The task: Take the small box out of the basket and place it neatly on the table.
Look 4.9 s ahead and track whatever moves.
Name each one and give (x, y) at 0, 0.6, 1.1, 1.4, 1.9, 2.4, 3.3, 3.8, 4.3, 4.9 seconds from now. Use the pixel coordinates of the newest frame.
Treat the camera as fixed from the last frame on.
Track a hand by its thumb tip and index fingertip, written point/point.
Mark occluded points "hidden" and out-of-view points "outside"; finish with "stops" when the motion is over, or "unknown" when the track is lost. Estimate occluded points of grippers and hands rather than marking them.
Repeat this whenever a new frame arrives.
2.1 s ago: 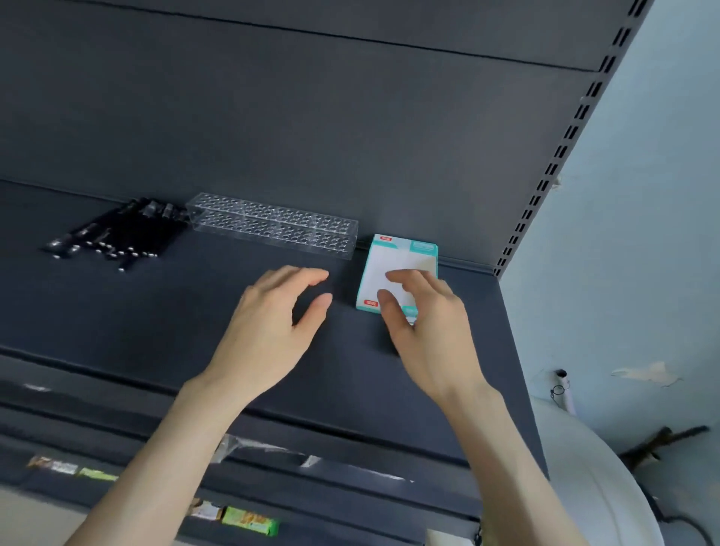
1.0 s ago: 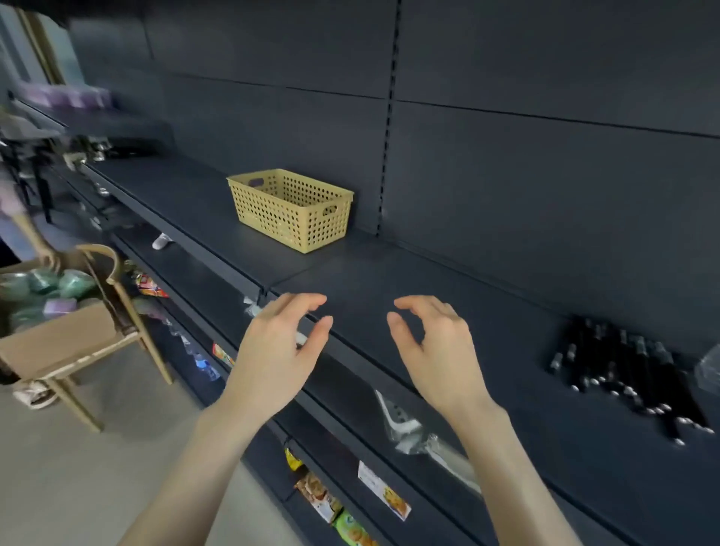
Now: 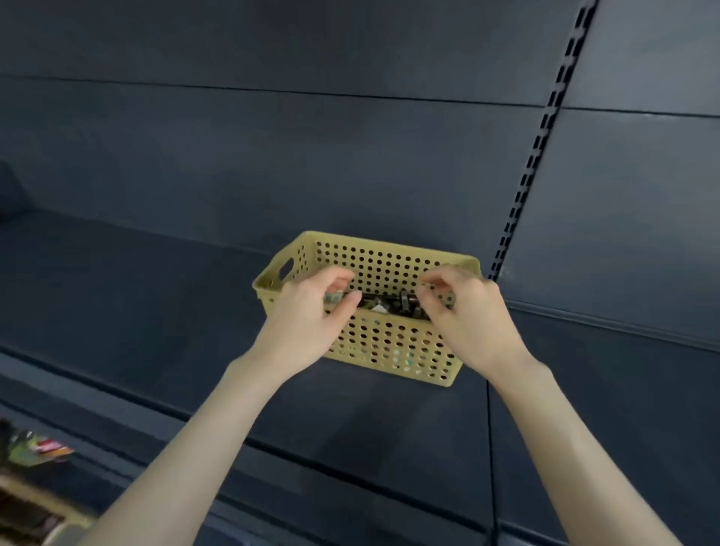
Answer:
bunch of black pens: hidden (390, 292) (391, 299) (389, 297) (388, 294) (383, 276) (376, 229) (380, 245) (405, 262) (407, 242)
left hand: (360, 291)/(359, 272) (381, 296)/(378, 275) (379, 311)/(367, 306) (388, 315)/(383, 313) (386, 322)/(390, 322) (389, 269)/(388, 282) (381, 199)/(390, 180) (389, 192)/(399, 210) (363, 305)/(369, 305) (383, 264)/(387, 268)
right hand: (419, 284)/(418, 277) (393, 296)/(405, 291) (384, 311)/(415, 288) (386, 317)/(401, 310) (388, 317)/(383, 304) (385, 285)/(377, 285) (359, 246)/(365, 255) (357, 254)/(364, 258) (379, 278)/(393, 275) (383, 246)/(390, 250)

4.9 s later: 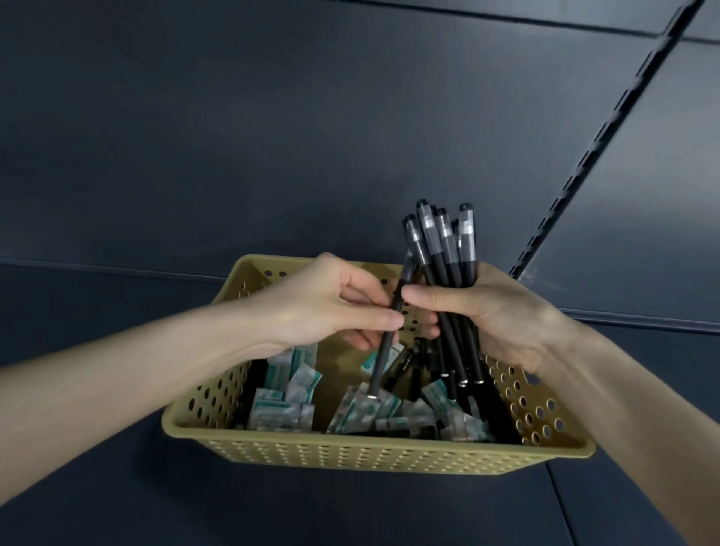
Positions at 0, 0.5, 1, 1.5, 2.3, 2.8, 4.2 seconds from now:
bunch of black pens: (447, 293) (551, 286) outside (635, 345) (683, 337) outside outside
left hand: (399, 323)/(402, 322) (428, 336)/(426, 335) (458, 357)/(421, 332) (477, 372)/(462, 361) (463, 267)/(478, 274) (654, 127)/(662, 136) outside/(718, 481)
right hand: (403, 301)/(408, 298) (482, 266)/(484, 280) (582, 286)/(612, 297) (524, 329)/(563, 334) (537, 303)/(562, 314) (664, 243)/(568, 242) outside

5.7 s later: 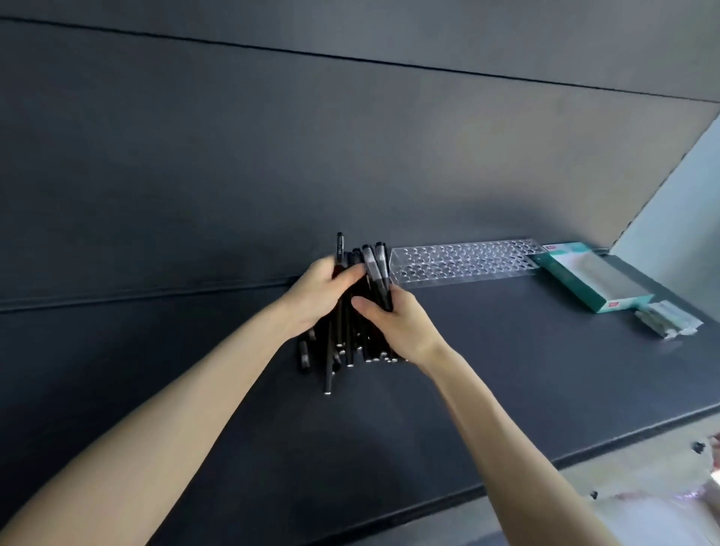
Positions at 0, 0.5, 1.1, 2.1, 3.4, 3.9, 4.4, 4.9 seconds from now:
bunch of black pens: (358, 302) (347, 303) (343, 311) (360, 300) stops
left hand: (363, 265)/(372, 259) (350, 266)/(324, 245) (339, 297)/(315, 279) unknown
right hand: (353, 296)/(356, 298) (369, 284)/(381, 283) (374, 295)/(384, 272) outside outside outside outside outside

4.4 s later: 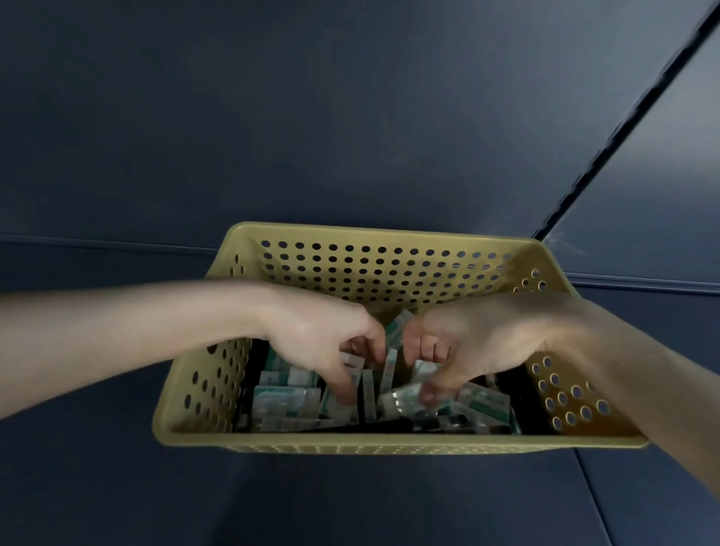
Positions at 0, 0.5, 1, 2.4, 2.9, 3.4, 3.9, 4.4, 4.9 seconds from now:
small white and teal boxes: (349, 388) (342, 387) (353, 386) (380, 275) outside hidden hidden outside outside
small white and teal boxes: (412, 394) (417, 370) (426, 376) (451, 273) outside hidden hidden outside outside
left hand: (366, 399)/(392, 359) (336, 414)/(360, 371) (344, 408)/(361, 379) (421, 249)/(421, 258) outside unknown
right hand: (413, 397)/(396, 361) (420, 383)/(392, 342) (427, 388)/(404, 353) (442, 278)/(411, 241) outside unknown

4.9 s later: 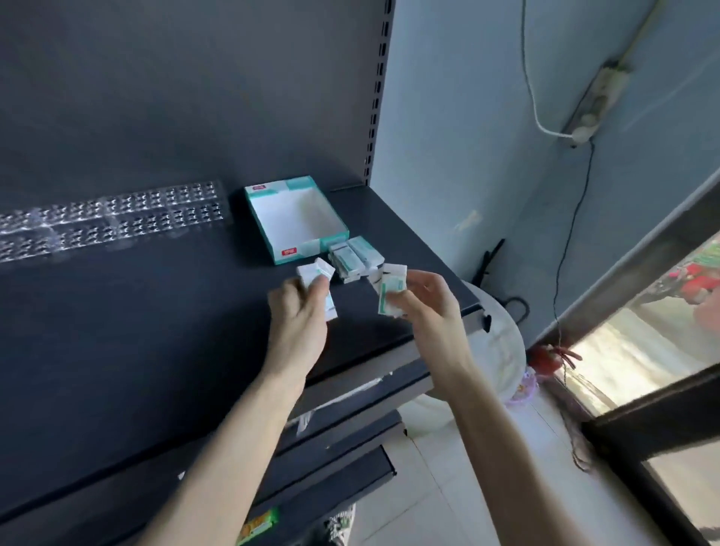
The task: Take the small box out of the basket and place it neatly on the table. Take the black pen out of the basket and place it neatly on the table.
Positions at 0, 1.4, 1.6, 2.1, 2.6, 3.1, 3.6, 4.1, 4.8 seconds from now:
small white and teal boxes: (318, 286) (326, 267) (327, 266) (324, 271) (324, 271) hidden hidden hidden hidden
small white and teal boxes: (390, 289) (378, 250) (379, 250) (371, 248) hidden hidden hidden hidden hidden
left hand: (319, 271)/(322, 280) (317, 256)/(314, 258) (314, 257)/(316, 267) (292, 259)/(267, 255) unknown
right hand: (392, 289)/(397, 273) (387, 236)/(375, 232) (388, 236)/(378, 232) (346, 234)/(336, 231) outside unknown

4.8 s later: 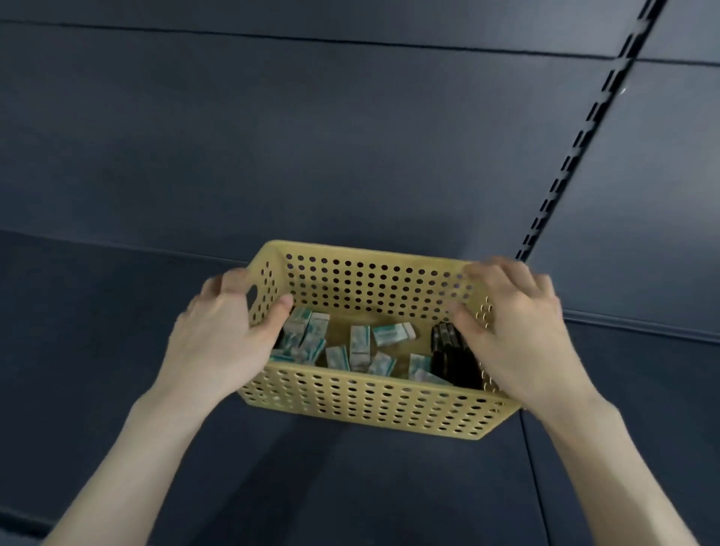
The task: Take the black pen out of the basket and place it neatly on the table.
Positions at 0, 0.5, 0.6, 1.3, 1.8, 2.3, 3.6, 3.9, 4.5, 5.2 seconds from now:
yellow perforated plastic basket: (377, 340) (347, 297) (344, 304) (334, 322) stops
second bunch of black pens: (452, 351) (452, 351) (452, 351) (452, 351) (452, 351) (355, 323) (321, 342) (262, 396) (382, 437) (518, 387)
left hand: (289, 291)/(250, 265) (267, 309)/(207, 246) (271, 330)/(207, 259) (285, 368)/(272, 330) (324, 342)/(322, 314) (314, 334)/(318, 314) (311, 328)/(306, 299) (347, 326)/(347, 289) (360, 329)/(374, 326) (460, 285)/(445, 269)
right hand: (450, 301)/(462, 270) (435, 323)/(501, 275) (435, 334)/(493, 291) (431, 399)/(461, 372) (390, 314)/(454, 288) (380, 309)/(431, 282) (359, 343)/(373, 344) (331, 355)/(326, 364) (399, 366)/(398, 392) (480, 347)/(495, 356)

